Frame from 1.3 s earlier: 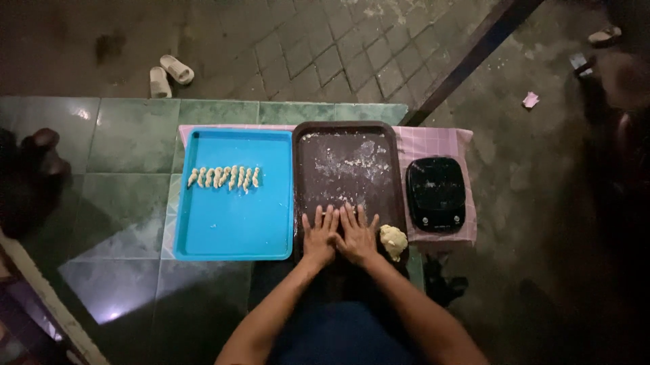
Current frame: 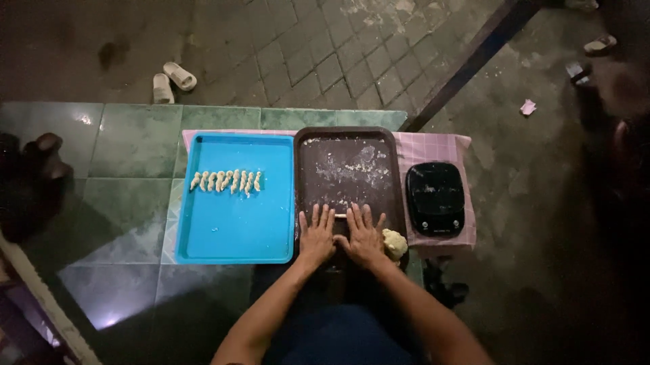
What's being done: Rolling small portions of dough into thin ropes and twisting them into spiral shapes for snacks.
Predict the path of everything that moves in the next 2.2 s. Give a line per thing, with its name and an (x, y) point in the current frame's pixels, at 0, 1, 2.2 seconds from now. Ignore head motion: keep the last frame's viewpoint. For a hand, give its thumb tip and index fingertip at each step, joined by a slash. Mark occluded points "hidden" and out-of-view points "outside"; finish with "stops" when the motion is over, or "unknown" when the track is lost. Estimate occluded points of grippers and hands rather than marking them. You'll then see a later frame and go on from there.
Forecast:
right hand: (334, 237)/(349, 211) (329, 253)/(339, 222) (333, 242)/(345, 216)

